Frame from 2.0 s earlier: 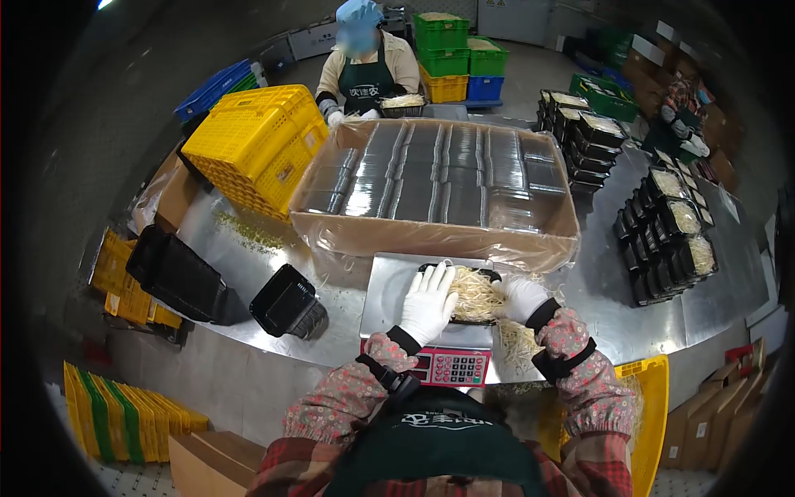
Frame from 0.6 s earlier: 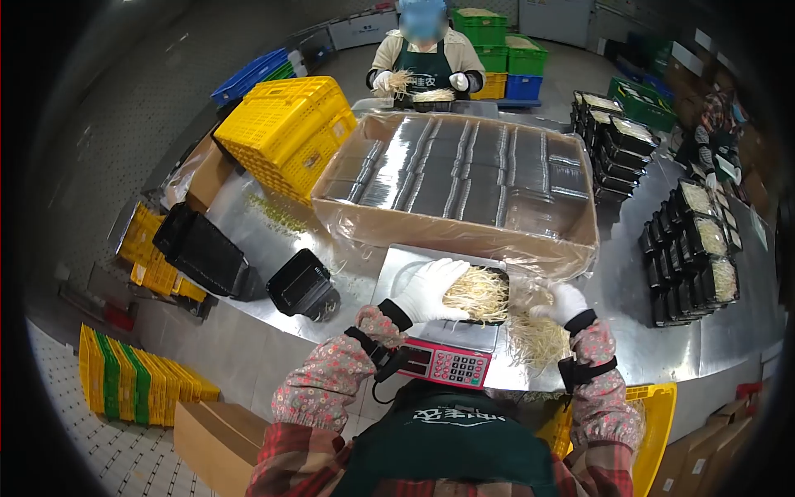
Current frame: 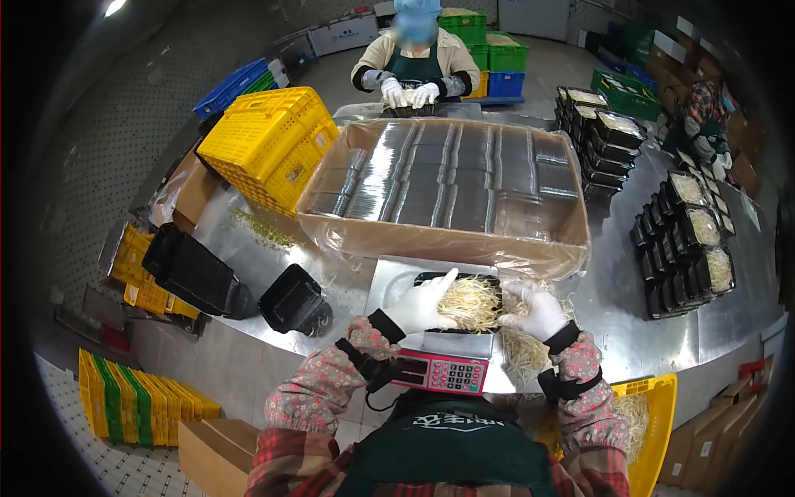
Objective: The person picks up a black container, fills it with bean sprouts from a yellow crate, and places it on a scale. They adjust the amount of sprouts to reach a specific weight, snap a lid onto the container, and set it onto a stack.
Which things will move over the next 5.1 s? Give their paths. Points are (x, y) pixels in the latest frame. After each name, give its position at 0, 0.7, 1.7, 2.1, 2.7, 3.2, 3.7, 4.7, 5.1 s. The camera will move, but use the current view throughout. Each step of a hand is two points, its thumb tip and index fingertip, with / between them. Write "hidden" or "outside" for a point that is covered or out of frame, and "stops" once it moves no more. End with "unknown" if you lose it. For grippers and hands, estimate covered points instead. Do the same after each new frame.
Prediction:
black plastic tray: (458, 302) (457, 303) (457, 300) (454, 303) (454, 303) (455, 301) (453, 303) (488, 295) (602, 335)
clear plastic lid: hidden hidden hidden (524, 217) (458, 294) (456, 300) (453, 301) (487, 293) (602, 334)
left hand: (455, 324)/(451, 276) (450, 328)/(442, 276) (462, 304)/(460, 278) (428, 290)/(425, 268) (396, 275)/(418, 269) (417, 286)/(410, 273) (418, 283)/(419, 277) (475, 293)/(478, 279) (573, 327)/(561, 291)
right hand: (502, 318)/(504, 284) (479, 298)/(478, 270) (453, 303)/(463, 278) (528, 226)/(530, 221) (504, 314)/(490, 297) (478, 277)/(479, 263) (478, 276)/(487, 282) (504, 344)/(509, 338) (626, 339)/(630, 342)

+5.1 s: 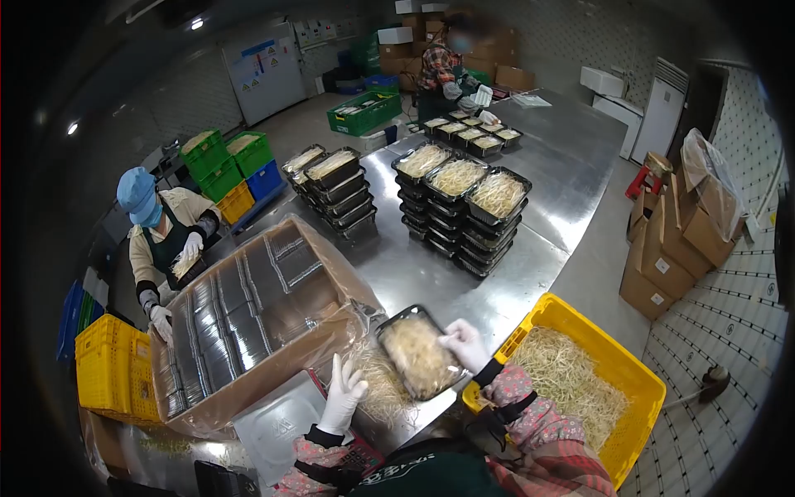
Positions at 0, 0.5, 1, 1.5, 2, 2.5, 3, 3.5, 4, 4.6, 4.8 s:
black plastic tray: (419, 353) (513, 275) stops
black plastic tray: (221, 482) (221, 482) (221, 485) (217, 483) (322, 370) (411, 354) stops
clear plastic lid: (419, 352) (513, 272) stops
left hand: (366, 382)/(345, 358) (356, 380)/(352, 366) (214, 474)/(191, 474) outside (315, 419)/(316, 409) (435, 387)/(438, 357) (531, 391)/(514, 386) (546, 385)/(524, 359) (538, 358)/(561, 339) (522, 418)/(541, 386) (541, 397)/(544, 384)
right hand: (438, 340)/(446, 338) (526, 282)/(534, 281) (483, 303)/(490, 281) (379, 360)/(375, 333) (385, 422)/(380, 395) (610, 408)/(617, 394) (564, 362)/(580, 346) (561, 358)/(576, 348) (557, 372)/(565, 356) (541, 436)/(551, 402) (576, 412)/(568, 403)

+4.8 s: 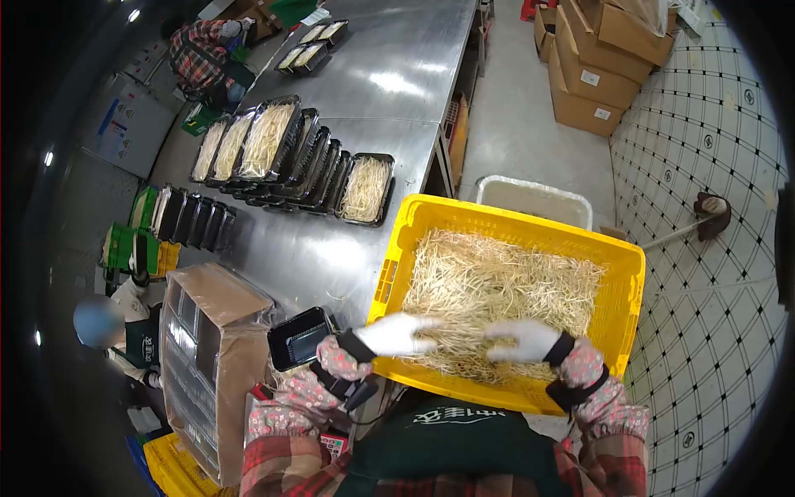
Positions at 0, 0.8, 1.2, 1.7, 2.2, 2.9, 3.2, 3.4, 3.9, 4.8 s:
handful of bean sprouts: hidden hidden hidden hidden hidden hidden hidden hidden (436, 328) (450, 319)
left hand: (434, 348)/(443, 322) (456, 368)/(462, 318) (440, 373)/(453, 312) (450, 344)/(445, 329) (439, 359)/(453, 323) (450, 320)/(458, 304) (451, 334)/(459, 298) (420, 335)/(427, 307) (262, 351)/(241, 340) (260, 368)/(261, 376)
right hand: (489, 357)/(484, 338) (480, 370)/(477, 327) (481, 381)/(476, 324) (497, 339)/(494, 317) (472, 337)/(468, 288) (533, 312)/(538, 305) (488, 315)/(481, 283) (486, 303)/(480, 269) (445, 363)/(438, 301) (461, 343)/(461, 298)

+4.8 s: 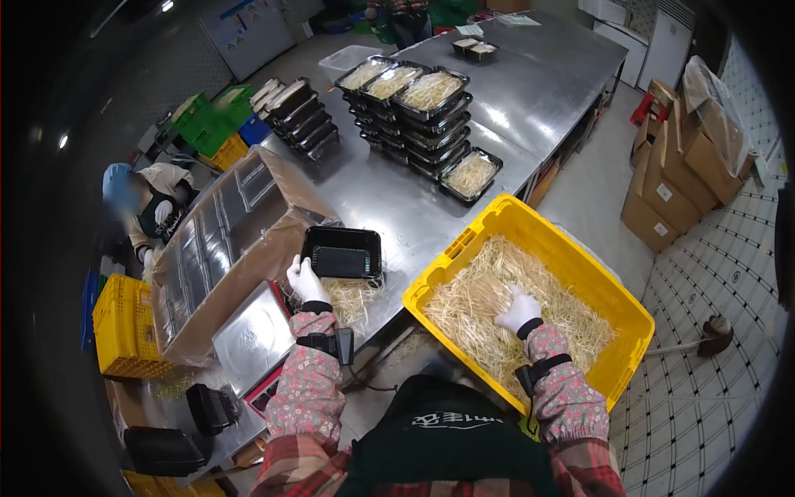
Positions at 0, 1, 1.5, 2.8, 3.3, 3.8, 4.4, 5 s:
black plastic tray: (342, 255) (258, 325) (238, 332) (238, 328) (238, 331) (239, 328) (229, 327) (230, 329)
handful of bean sprouts: (496, 298) (259, 320) (244, 329) (242, 328) (247, 329) (248, 323) (236, 323) (236, 324)
left hand: (306, 258)/(302, 265) (254, 334)/(247, 319) (243, 341)/(231, 323) (248, 337)/(234, 317) (248, 332)/(233, 318) (250, 321)/(244, 308) (239, 328)/(229, 311) (239, 323)/(230, 308)
right hand: (497, 321)/(512, 285) (270, 332)/(246, 306) (261, 338)/(236, 304) (250, 339)/(240, 314) (242, 315)/(243, 297) (260, 305)/(251, 295) (284, 274)/(275, 255) (214, 265)/(218, 253)

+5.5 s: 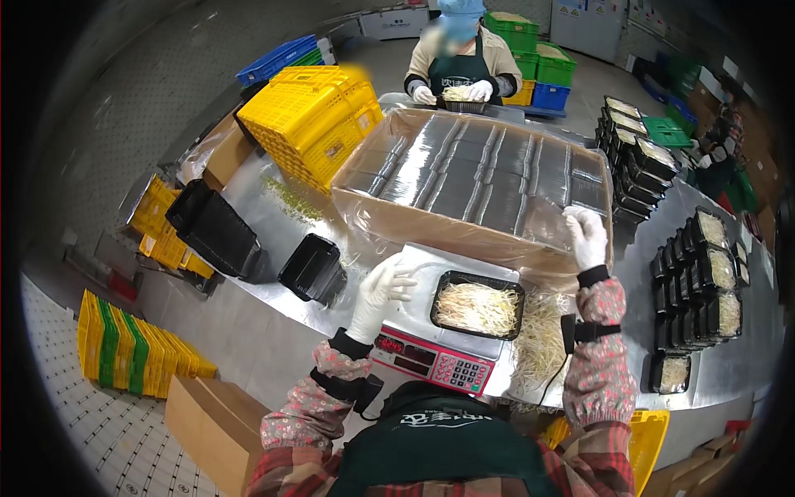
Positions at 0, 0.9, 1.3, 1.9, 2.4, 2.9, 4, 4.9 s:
black plastic tray: (477, 307) (470, 305) (471, 306) (543, 333) (684, 379) (685, 368) stops
black plastic tray: (309, 266) (309, 266) (309, 266) (309, 266) (309, 266) (309, 266) (480, 242) (577, 324)
clear plastic lid: (549, 224) (470, 304) (471, 305) (546, 333) (686, 378) (688, 369) stops
handful of bean sprouts: (477, 307) (469, 308) (470, 309) (543, 335) (685, 379) (687, 370) stops
left hand: (389, 268)/(402, 257) (444, 276)/(444, 277) (439, 282)/(436, 280) (498, 325)/(502, 319) (582, 335)/(584, 329) (397, 276)/(369, 251) (474, 282)/(473, 275) (603, 428)/(621, 417)
right hand: (569, 219)/(570, 214) (511, 290)/(513, 290) (516, 295)/(517, 301) (572, 358)/(585, 340) (682, 397)/(681, 398) (678, 400)/(673, 399) (514, 331)/(539, 314) (562, 472)/(599, 459)

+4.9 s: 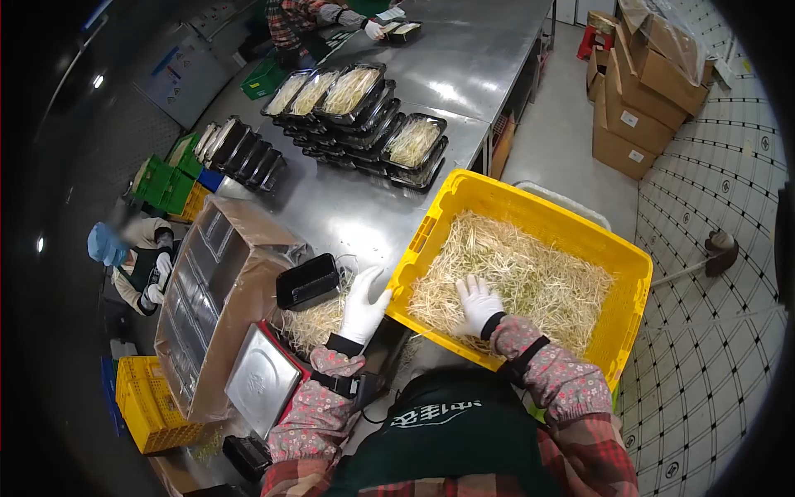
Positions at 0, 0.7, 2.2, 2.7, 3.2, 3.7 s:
left hand: (386, 294)/(379, 270) (297, 320)/(278, 301) (427, 290)/(405, 305) (432, 279)/(426, 290) (482, 269)/(446, 274) (476, 270)/(444, 290)
right hand: (458, 329)/(464, 279) (464, 247)/(460, 229) (478, 259)/(495, 241) (477, 262)/(496, 244) (520, 271)/(541, 261) (513, 282)/(522, 267)

